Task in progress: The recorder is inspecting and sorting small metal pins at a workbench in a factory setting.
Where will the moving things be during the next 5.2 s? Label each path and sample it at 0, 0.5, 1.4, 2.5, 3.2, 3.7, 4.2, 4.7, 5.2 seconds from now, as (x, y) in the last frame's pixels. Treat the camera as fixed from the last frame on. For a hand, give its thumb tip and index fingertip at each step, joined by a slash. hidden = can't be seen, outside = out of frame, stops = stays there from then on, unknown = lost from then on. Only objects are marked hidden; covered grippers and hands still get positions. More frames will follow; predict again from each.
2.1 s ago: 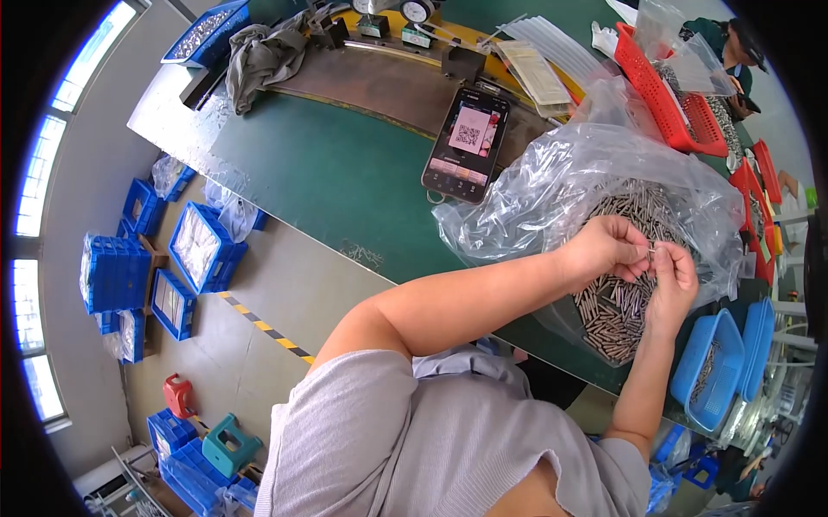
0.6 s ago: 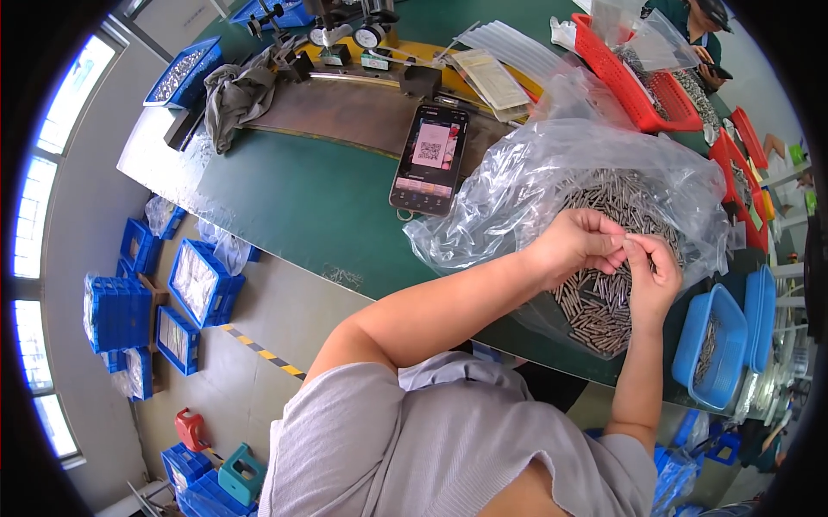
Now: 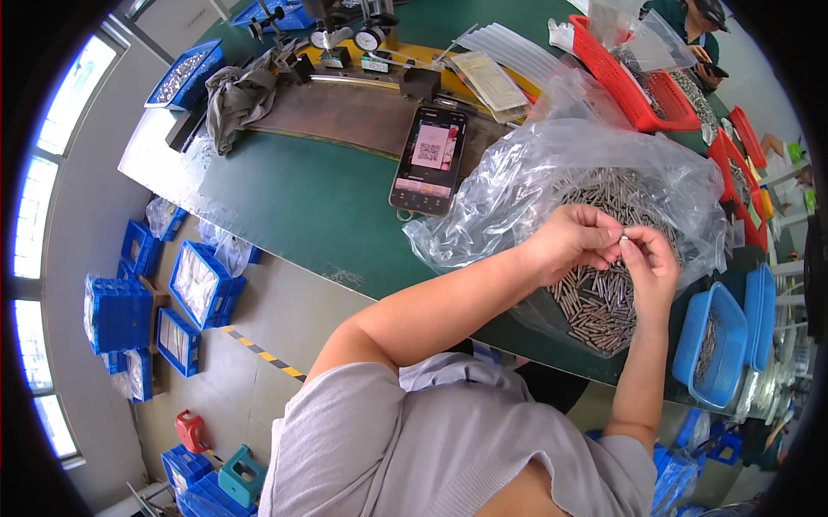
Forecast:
small metal pin: hidden hidden (603, 258) (618, 233) hidden hidden hidden hidden hidden
left hand: (612, 228)/(615, 230) (603, 224)/(605, 223) (594, 216)/(594, 217) (611, 234)/(611, 234) (602, 221)/(601, 222) (603, 224)/(602, 222) (604, 225)/(603, 224) (611, 236)/(610, 235) (613, 238)/(613, 240)
right hand: (623, 239)/(625, 231) (626, 222)/(621, 220) (608, 267)/(614, 256) (622, 236)/(621, 234) (666, 216)/(657, 217) (602, 246)/(605, 235) (626, 230)/(621, 223) (625, 237)/(623, 236) (630, 235)/(631, 242)

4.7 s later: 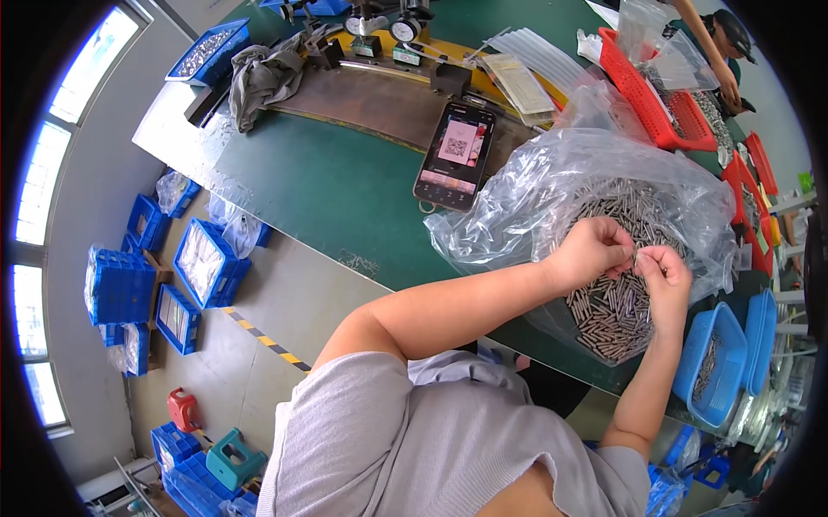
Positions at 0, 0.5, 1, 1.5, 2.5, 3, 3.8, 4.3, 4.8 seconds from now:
left hand: (629, 251)/(628, 250) (631, 253)/(631, 255) (632, 254)/(631, 254) (633, 256)/(632, 258) (620, 244)/(625, 249) (612, 233)/(616, 236) (619, 234)/(622, 234) (629, 248)/(630, 250) (632, 247)/(632, 252)
right hand: (642, 254)/(641, 252) (647, 252)/(648, 259) (648, 252)/(650, 258) (646, 254)/(652, 263) (629, 253)/(631, 256) (666, 243)/(660, 245) (644, 245)/(633, 255) (642, 260)/(640, 283) (642, 247)/(633, 269)

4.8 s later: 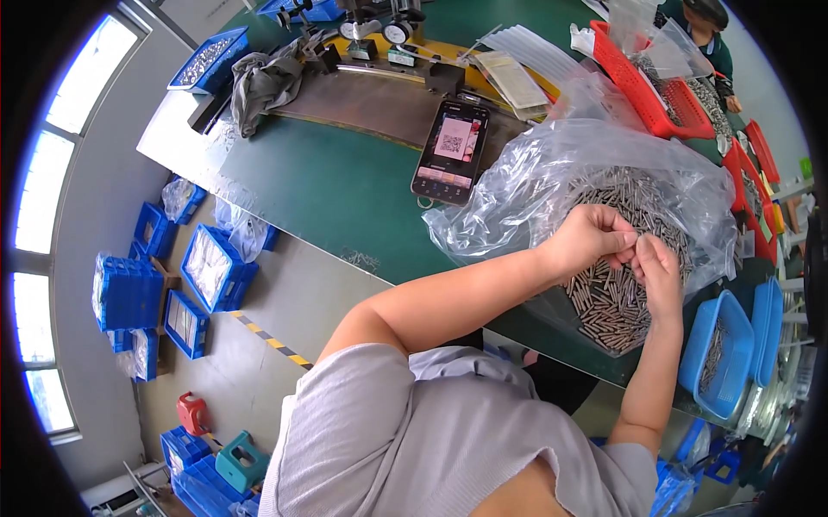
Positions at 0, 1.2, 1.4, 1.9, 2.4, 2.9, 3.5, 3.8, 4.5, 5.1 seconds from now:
small metal pin: hidden hidden hidden hidden (615, 238) (613, 246) (623, 249) (625, 256) hidden hidden
left hand: (630, 236)/(631, 240) (629, 231)/(622, 229) (623, 228)/(617, 227) (609, 222)/(608, 222) (611, 230)/(609, 232) (604, 246)/(606, 247) (620, 246)/(620, 249) (622, 245)/(620, 246) (615, 217)/(609, 218) (601, 204)/(598, 205)
right hand: (641, 236)/(633, 258) (649, 225)/(644, 226) (675, 224)/(669, 227) (607, 264)/(614, 249) (620, 243)/(624, 242) (623, 247)/(629, 253) (625, 248)/(631, 257) (623, 252)/(632, 265) (656, 232)/(652, 231) (620, 238)/(618, 234)

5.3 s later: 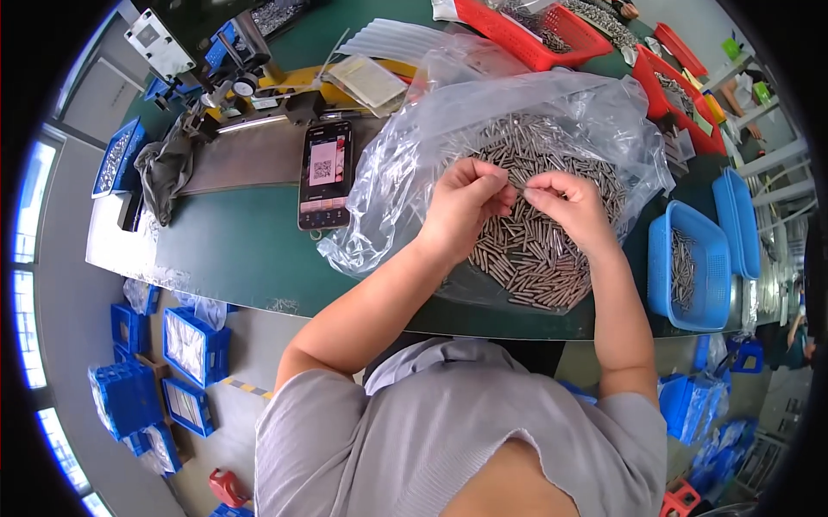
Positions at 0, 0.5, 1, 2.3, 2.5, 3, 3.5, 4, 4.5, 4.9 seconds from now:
small metal pin: (521, 190) (524, 209) (531, 196) (534, 190) (520, 198) (653, 190) hidden hidden hidden hidden
small metal pin: hidden hidden hidden hidden hidden hidden hidden hidden (535, 206) (554, 199)
left hand: (497, 173)/(499, 175) (519, 203)/(518, 203) (509, 193)/(517, 195) (515, 187)/(516, 189) (513, 193)/(512, 195) (495, 186)/(496, 190) (500, 185)/(503, 186) (498, 180)/(499, 180) (513, 185)/(511, 185) (462, 222)/(462, 213)
right hand: (530, 196)/(526, 188) (525, 221)/(524, 213) (537, 198)/(527, 193) (543, 185)/(540, 184) (527, 196)/(537, 205) (665, 196)/(669, 201) (636, 234)/(635, 221) (521, 245)/(516, 233) (546, 210)/(542, 201) (555, 203)/(555, 198)

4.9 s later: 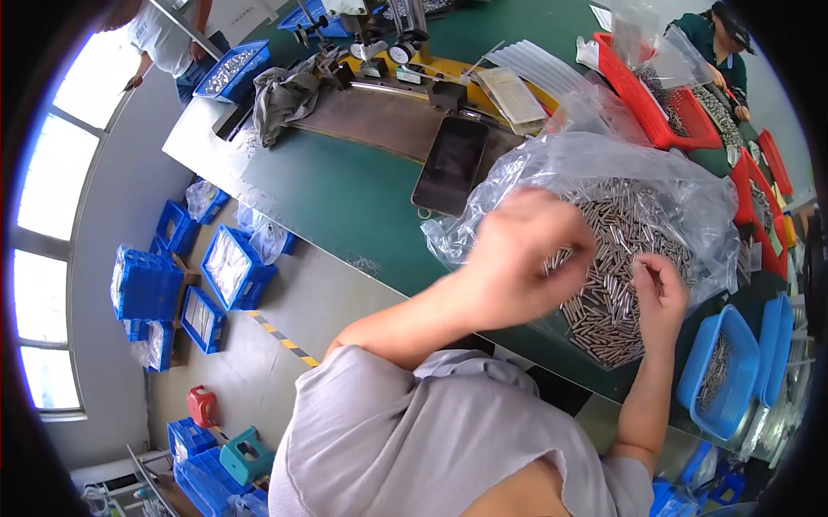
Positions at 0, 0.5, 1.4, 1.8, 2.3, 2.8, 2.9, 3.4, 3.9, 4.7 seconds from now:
left hand: (570, 251)/(576, 243) (445, 167)/(440, 166) (635, 250)/(631, 249) (637, 258)/(632, 257) (637, 256)/(632, 256) (639, 266)/(637, 265) (639, 266)/(636, 266) (637, 256)/(632, 256) (634, 255)/(629, 253) (630, 256)/(625, 253)
right hand: (637, 266)/(639, 261) (631, 268)/(635, 263) (654, 261)/(655, 259) (651, 264)/(656, 269) (650, 264)/(654, 269) (657, 263)/(658, 272) (655, 263)/(656, 272) (652, 261)/(652, 262) (694, 251)/(687, 246) (632, 266)/(634, 256)

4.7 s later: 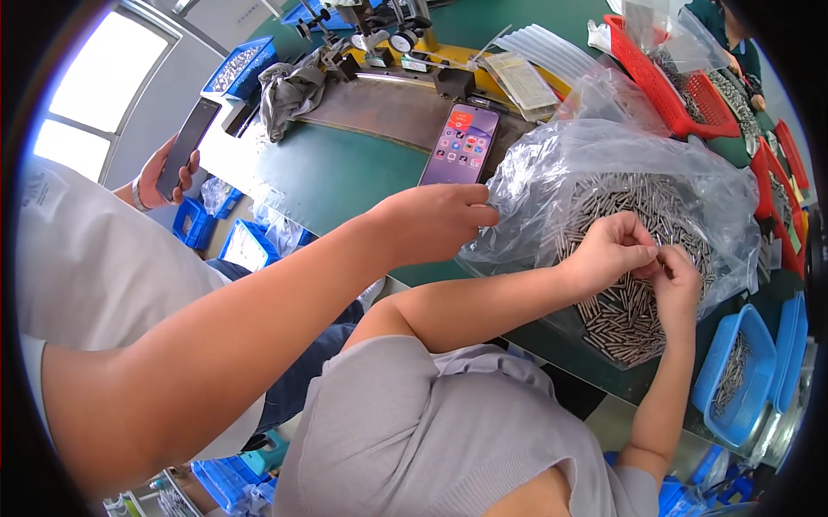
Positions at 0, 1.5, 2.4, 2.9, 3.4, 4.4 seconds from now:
small metal pin: hidden hidden hidden (672, 259) (657, 254) (652, 260)
right hand: (650, 259)/(652, 249) (661, 258)/(662, 251) (651, 263)/(658, 255) (677, 240)/(670, 245) (659, 255)/(654, 254) (661, 256)/(662, 263)

